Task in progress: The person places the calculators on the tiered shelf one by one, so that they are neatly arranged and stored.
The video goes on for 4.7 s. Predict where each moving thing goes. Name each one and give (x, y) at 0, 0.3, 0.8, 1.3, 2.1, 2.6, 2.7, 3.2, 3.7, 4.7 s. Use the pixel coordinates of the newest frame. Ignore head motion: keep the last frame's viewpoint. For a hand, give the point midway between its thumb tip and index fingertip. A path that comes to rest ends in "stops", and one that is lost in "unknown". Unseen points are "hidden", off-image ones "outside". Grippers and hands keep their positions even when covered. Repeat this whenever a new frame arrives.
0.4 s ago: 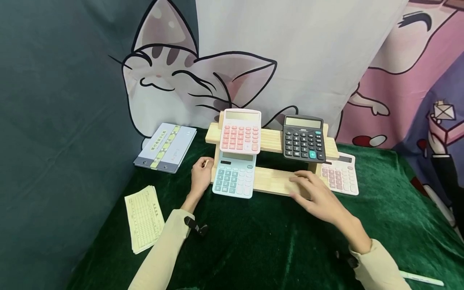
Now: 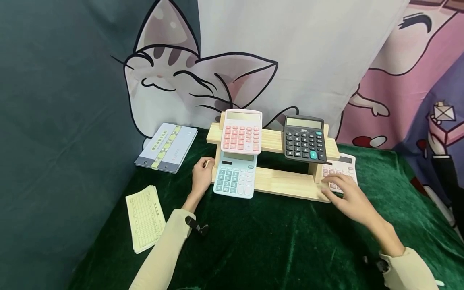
pale pink calculator with dark display: (339, 172) (339, 172) (339, 172) (339, 172) (338, 170) (350, 169) (354, 169) (359, 173) (370, 168) (333, 171)
right hand: (323, 186) (336, 176) (345, 164) (337, 162) (335, 164) (347, 166) (350, 165) (359, 166) (371, 161) (329, 168)

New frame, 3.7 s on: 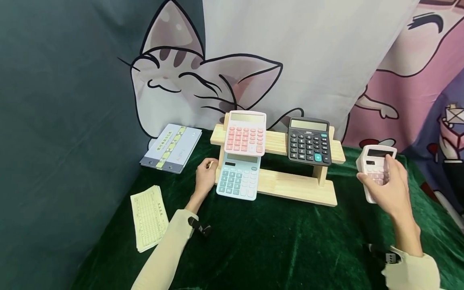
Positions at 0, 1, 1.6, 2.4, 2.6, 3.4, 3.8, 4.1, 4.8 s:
pale pink calculator with dark display: (376, 172) (337, 175) (300, 194) (299, 191) (298, 191) (300, 191) (301, 188) stops
right hand: (378, 165) (334, 171) (294, 192) (293, 187) (292, 185) (291, 204) (291, 199) (291, 197) (288, 195)

